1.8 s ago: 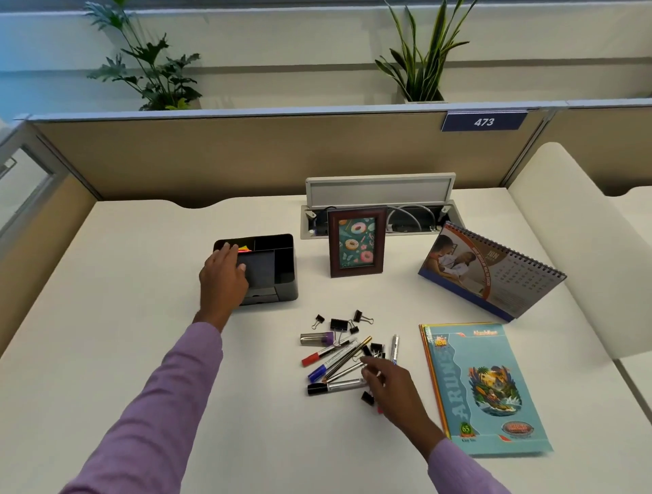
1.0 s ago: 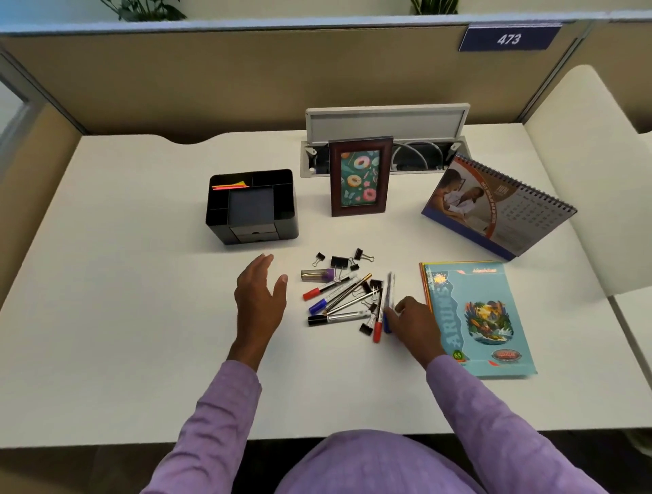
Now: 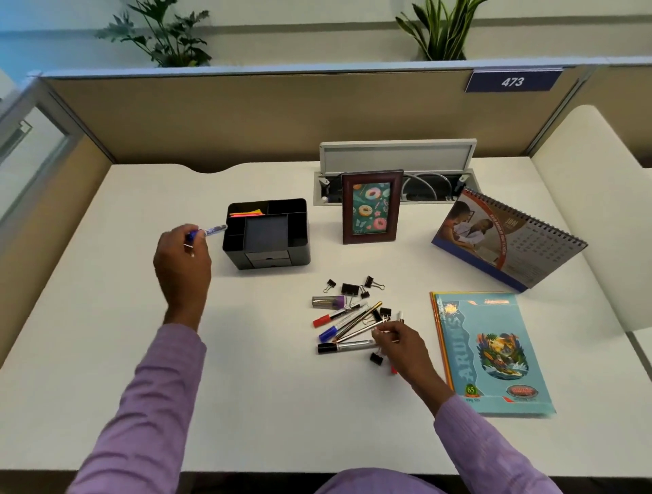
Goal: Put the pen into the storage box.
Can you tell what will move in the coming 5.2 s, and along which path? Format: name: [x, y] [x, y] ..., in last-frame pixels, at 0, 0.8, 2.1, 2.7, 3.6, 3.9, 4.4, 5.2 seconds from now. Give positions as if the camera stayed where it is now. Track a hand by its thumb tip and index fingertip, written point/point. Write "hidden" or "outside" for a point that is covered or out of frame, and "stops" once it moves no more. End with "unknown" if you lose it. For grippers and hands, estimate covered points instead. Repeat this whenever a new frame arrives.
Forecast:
blue-capped white marker: [206, 233] [228, 246] hidden hidden [218, 242] stops
red-capped white marker: [395, 344] [402, 335] [254, 246] [232, 245] [227, 245] stops
black-capped marker: [346, 346] [346, 346] [346, 346] [346, 346] [338, 353] [330, 327] [241, 243] [232, 239]
left hand: [198, 236]/[197, 232] [234, 246]/[216, 236] [242, 247]/[241, 243] [225, 246]/[221, 245] [285, 304]/[281, 299] [316, 321]/[317, 315] [236, 238]/[235, 231] [230, 243]/[224, 240]
right hand: [374, 331]/[376, 331] [397, 347]/[410, 350] [370, 325]/[366, 319] [359, 348]/[352, 338] [350, 356]/[349, 354] [344, 339]/[343, 337] [345, 340]/[343, 321] [357, 347]/[343, 338]

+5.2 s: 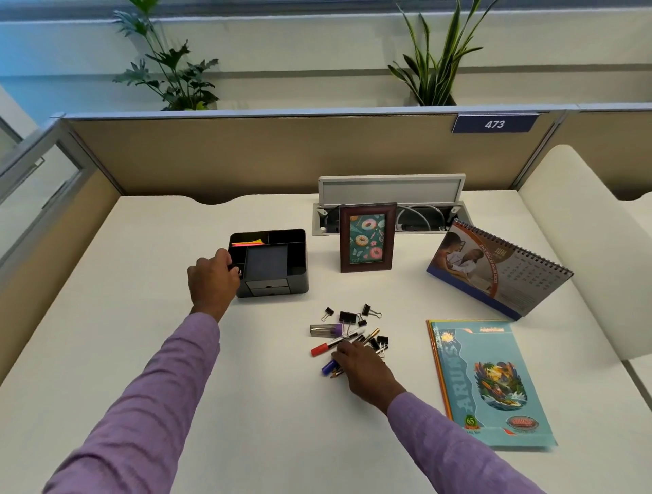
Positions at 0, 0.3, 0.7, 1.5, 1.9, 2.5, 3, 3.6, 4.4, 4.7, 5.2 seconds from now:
blue-capped white marker: [336, 362] [335, 362] [333, 354] [291, 298] [222, 250] [229, 264] [227, 264] stops
red-capped marker with dark label: [334, 344] [334, 344] [334, 344] [334, 344] [334, 344] [327, 351] [326, 359] [316, 328] [240, 253] [230, 256] [236, 262]
left hand: [232, 271]/[226, 268] [233, 275]/[227, 270] [265, 310]/[254, 293] [275, 292]/[275, 286] [214, 249]/[207, 240] [227, 263]/[222, 263] [225, 269]/[222, 263] [270, 282]/[269, 275] [237, 252]/[233, 241] [225, 247]/[219, 238] [234, 265]/[231, 262]
right hand: [355, 377]/[341, 367] [352, 377]/[343, 370] [352, 368]/[335, 358] [324, 328]/[322, 306] [341, 367]/[328, 350] [344, 373]/[330, 362] [346, 383]/[334, 372] [320, 334]/[312, 328] [340, 339]/[336, 324] [360, 352]/[360, 339] [344, 354]/[335, 340]

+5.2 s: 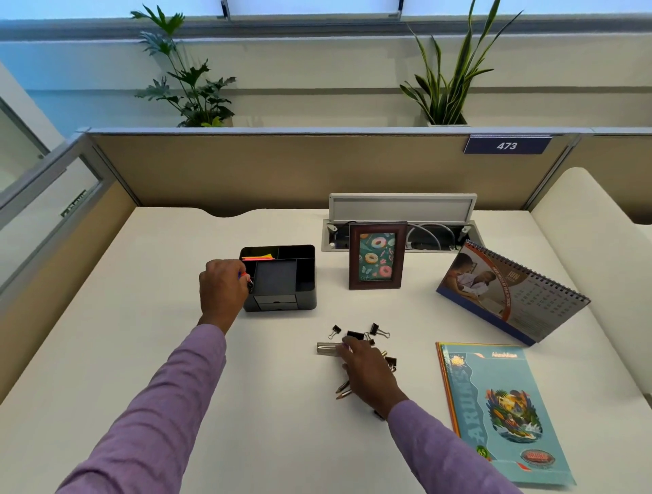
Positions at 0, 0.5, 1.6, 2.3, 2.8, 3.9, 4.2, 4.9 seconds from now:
slim dark and gold pen: [347, 384] [347, 384] [364, 385] [323, 330] [230, 256] [233, 268] [235, 254] hidden
slim silver pen: [347, 393] [347, 393] [347, 393] [347, 393] [347, 393] [366, 383] [361, 383] [325, 354]
left hand: [244, 280]/[241, 277] [243, 285]/[240, 276] [282, 312]/[274, 295] [321, 327]/[321, 319] [217, 248]/[219, 241] [226, 260]/[225, 262] [221, 235]/[219, 237] [230, 269]/[230, 260]
right hand: [351, 375]/[342, 359] [354, 372]/[343, 359] [382, 407]/[364, 399] [327, 333]/[320, 325] [347, 384]/[344, 373] [369, 399]/[356, 394] [369, 399]/[354, 396] [329, 355]/[324, 352]

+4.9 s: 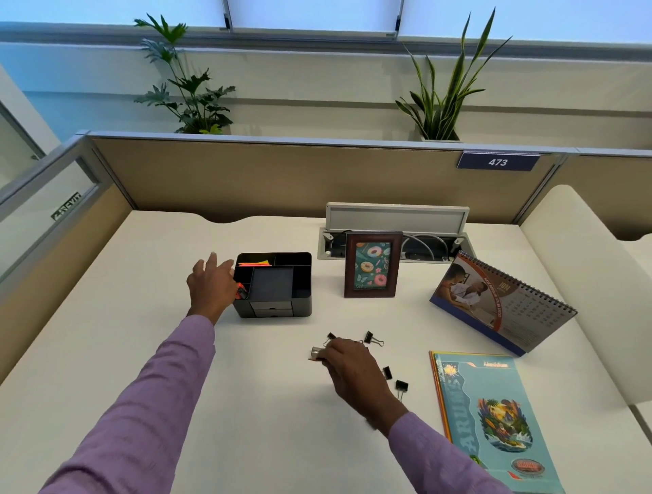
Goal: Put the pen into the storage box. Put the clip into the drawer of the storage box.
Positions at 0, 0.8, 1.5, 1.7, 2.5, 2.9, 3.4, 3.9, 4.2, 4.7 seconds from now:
slim silver pen: [324, 358] [289, 297] [235, 281] [235, 280] hidden hidden hidden hidden hidden hidden
clear tube with purple cap: [327, 355] [327, 355] [327, 355] [327, 355] [327, 355] [327, 355] [324, 358] [324, 328] [301, 287] [301, 284]
left hand: [227, 274]/[228, 265] [276, 289]/[277, 286] [226, 269]/[225, 270] [228, 275]/[225, 275] [243, 306]/[237, 296] [275, 357]/[271, 343] [291, 359]/[288, 343] [323, 346]/[324, 315] [302, 289]/[301, 269] [304, 289]/[304, 277]
right hand: [325, 362]/[319, 359] [322, 338]/[325, 316] [349, 370]/[349, 353] [349, 371]/[349, 353] [382, 367]/[381, 355] [355, 376]/[358, 355] [339, 372]/[336, 368] [318, 337]/[327, 311] [332, 350]/[348, 319] [354, 393]/[369, 364]

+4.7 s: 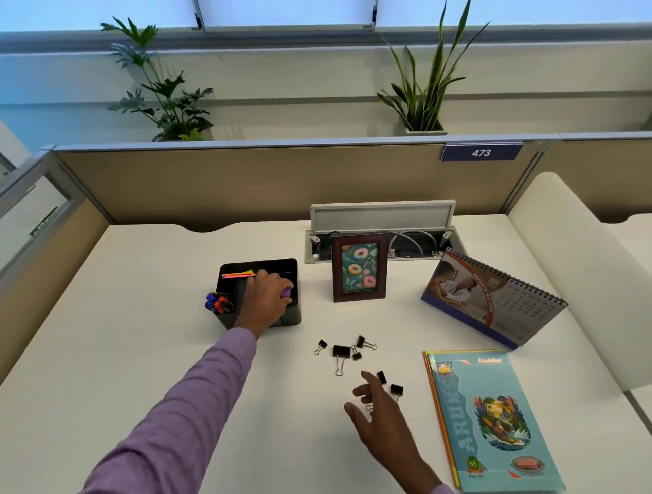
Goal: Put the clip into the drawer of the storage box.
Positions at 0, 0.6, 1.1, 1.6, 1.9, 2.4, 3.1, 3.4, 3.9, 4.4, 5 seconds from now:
small clear plastic drawer: hidden hidden hidden [257, 318] [257, 318] [253, 330] stops
large black binder clip: [341, 351] [341, 351] [341, 351] hidden hidden hidden [337, 350] [337, 356] [327, 352] [258, 326] [258, 324]
medium black binder clip: [361, 342] [361, 342] [361, 342] [361, 342] [361, 342] [361, 342] [361, 342] [361, 342] [361, 342] [358, 349] [354, 357]
left hand: [291, 298]/[289, 285] [286, 296]/[286, 286] [287, 280]/[285, 274] [258, 331]/[259, 326] [265, 326]/[266, 320] [261, 335]/[268, 342] [268, 355]/[268, 355] [273, 370]/[273, 368] [308, 372]/[307, 368] [238, 327]/[241, 327] [246, 321]/[245, 319]
right hand: [347, 404]/[361, 372] [351, 419]/[365, 382] [331, 396]/[342, 359] [307, 339]/[286, 305] [309, 339]/[286, 306] [310, 339]/[287, 306] [348, 362]/[340, 345] [349, 375]/[344, 365] [326, 357]/[330, 352] [358, 351]/[357, 333] [366, 367]/[359, 354]

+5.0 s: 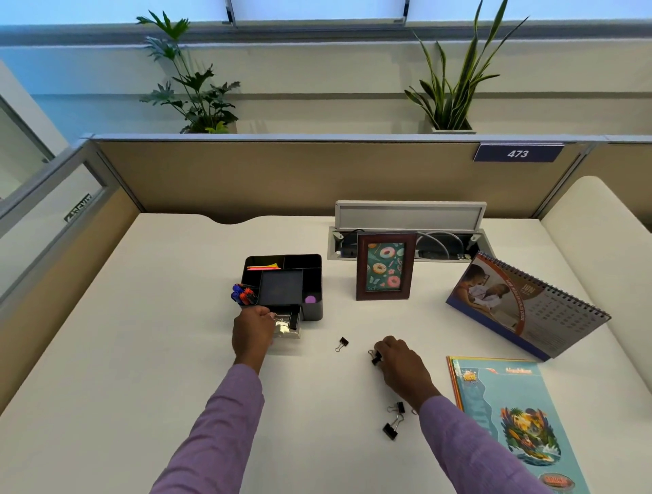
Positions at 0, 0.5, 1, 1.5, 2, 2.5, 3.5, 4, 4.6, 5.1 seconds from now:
medium black binder clip: [376, 358] [370, 356] [324, 330] [283, 322] [284, 323] [280, 322] hidden hidden hidden hidden
small black binder clip: hidden hidden hidden hidden [368, 366] [362, 368] [280, 327] [283, 326] [280, 327] [278, 328]
medium black binder clip: [404, 379] [404, 379] [404, 379] hidden hidden hidden hidden hidden [392, 375] [345, 349]
left hand: [270, 314]/[269, 312] [276, 328]/[275, 320] [326, 330]/[319, 324] [274, 316]/[271, 319] [275, 321]/[275, 326] [263, 319]/[272, 319] [271, 315]/[272, 322] [275, 317]/[277, 323] [297, 323]/[299, 327] [335, 336]/[336, 343]
right hand: [387, 368]/[380, 354] [387, 373]/[385, 365] [319, 341]/[321, 325] [357, 363]/[356, 346] [372, 389]/[372, 377] [366, 375]/[363, 367] [359, 370]/[360, 346] [386, 389]/[392, 371] [396, 378]/[395, 375] [348, 344]/[346, 343]

